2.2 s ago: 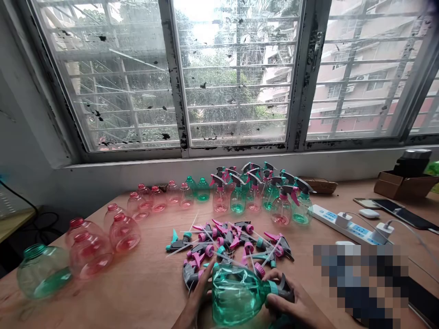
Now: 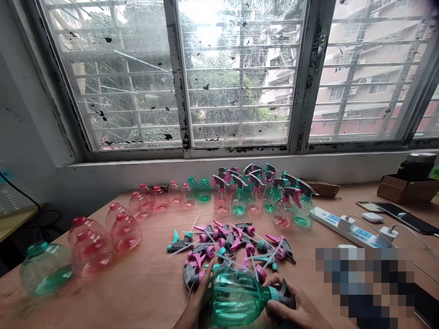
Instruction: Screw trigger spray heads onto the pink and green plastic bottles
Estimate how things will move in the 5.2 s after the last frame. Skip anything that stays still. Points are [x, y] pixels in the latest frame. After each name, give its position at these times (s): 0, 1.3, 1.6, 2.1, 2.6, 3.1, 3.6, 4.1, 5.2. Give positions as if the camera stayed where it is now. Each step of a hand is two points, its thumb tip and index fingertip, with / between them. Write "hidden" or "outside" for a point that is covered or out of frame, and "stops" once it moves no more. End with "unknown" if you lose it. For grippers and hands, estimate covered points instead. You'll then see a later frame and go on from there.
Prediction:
left hand: [221, 327]/[212, 259] outside/[212, 262] outside/[214, 264] [217, 318]/[219, 262] [208, 284]/[220, 261] [209, 280]/[220, 259] [223, 321]/[212, 261] [216, 309]/[217, 261] [202, 269]/[211, 262]

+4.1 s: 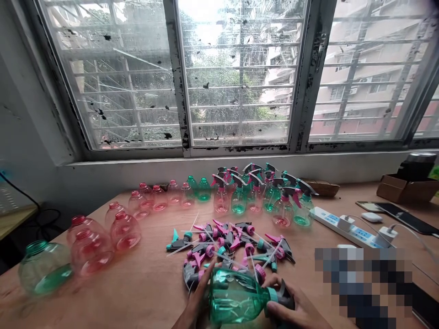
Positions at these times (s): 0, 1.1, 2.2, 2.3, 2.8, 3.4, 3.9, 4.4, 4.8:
left hand: [215, 308]/[217, 260] [202, 268]/[211, 261] [214, 321]/[215, 259] [211, 302]/[218, 260] [214, 299]/[220, 261] [219, 322]/[216, 261] [221, 318]/[216, 259] [225, 328]/[213, 263] [226, 322]/[214, 262]

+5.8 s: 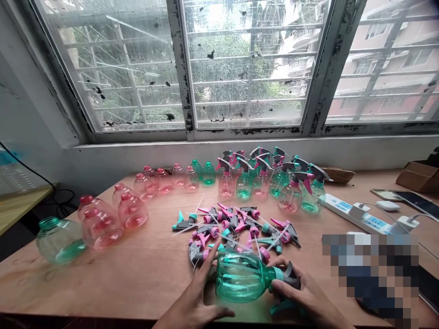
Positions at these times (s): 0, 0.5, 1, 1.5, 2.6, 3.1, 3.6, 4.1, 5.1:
left hand: [233, 310]/[217, 242] [225, 296]/[213, 241] [227, 304]/[215, 242] [227, 311]/[218, 245] [226, 303]/[219, 246] [225, 304]/[216, 244] [222, 289]/[217, 245] [224, 293]/[218, 245] [227, 303]/[216, 244]

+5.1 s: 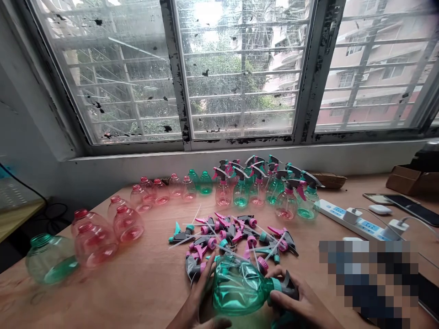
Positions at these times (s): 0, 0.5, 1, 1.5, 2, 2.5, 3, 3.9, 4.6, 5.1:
left hand: [225, 318]/[213, 256] [226, 325]/[213, 254] [229, 325]/[214, 253] [227, 321]/[213, 253] [228, 325]/[213, 255] [223, 319]/[214, 257] [229, 324]/[214, 255] [225, 318]/[218, 258] [228, 327]/[215, 256] [228, 317]/[216, 256]

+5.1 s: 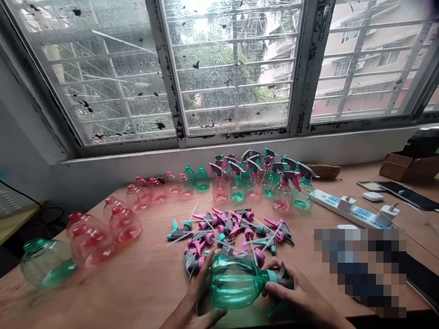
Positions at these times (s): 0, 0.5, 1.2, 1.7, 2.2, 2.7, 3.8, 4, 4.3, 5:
left hand: [225, 309]/[213, 251] [225, 306]/[212, 248] [226, 319]/[210, 251] [227, 312]/[212, 250] [224, 316]/[213, 252] [220, 317]/[214, 253] [222, 314]/[211, 252] [224, 311]/[214, 255] [224, 311]/[209, 250] [220, 310]/[212, 253]

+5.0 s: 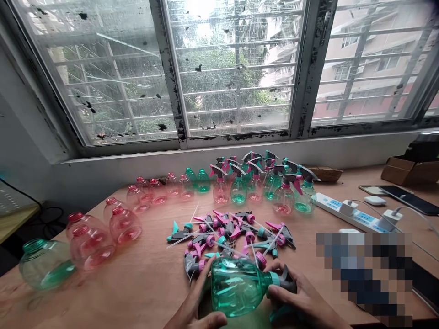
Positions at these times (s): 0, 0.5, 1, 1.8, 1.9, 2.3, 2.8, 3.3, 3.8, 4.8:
left hand: [220, 316]/[213, 257] [221, 314]/[213, 256] [222, 317]/[211, 255] [223, 313]/[215, 257] [224, 314]/[213, 256] [223, 311]/[213, 254] [222, 304]/[212, 252] [225, 316]/[211, 253] [222, 315]/[210, 252] [221, 313]/[212, 255]

